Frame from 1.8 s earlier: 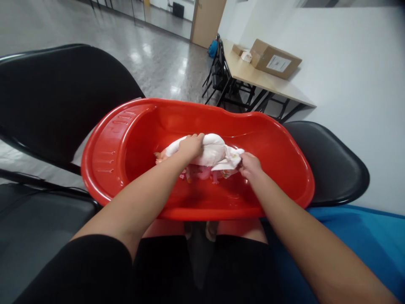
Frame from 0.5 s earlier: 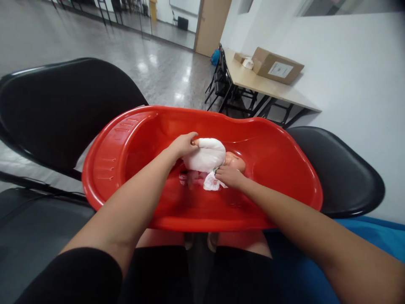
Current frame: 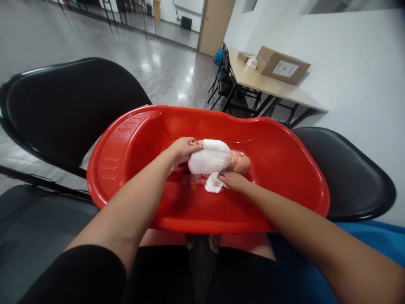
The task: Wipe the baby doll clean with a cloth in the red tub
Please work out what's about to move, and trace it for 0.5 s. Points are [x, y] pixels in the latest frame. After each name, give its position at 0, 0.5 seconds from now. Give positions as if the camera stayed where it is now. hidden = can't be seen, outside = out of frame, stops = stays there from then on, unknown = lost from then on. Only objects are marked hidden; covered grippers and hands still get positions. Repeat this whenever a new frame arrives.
small white printed cloth: [222, 173] [230, 163]

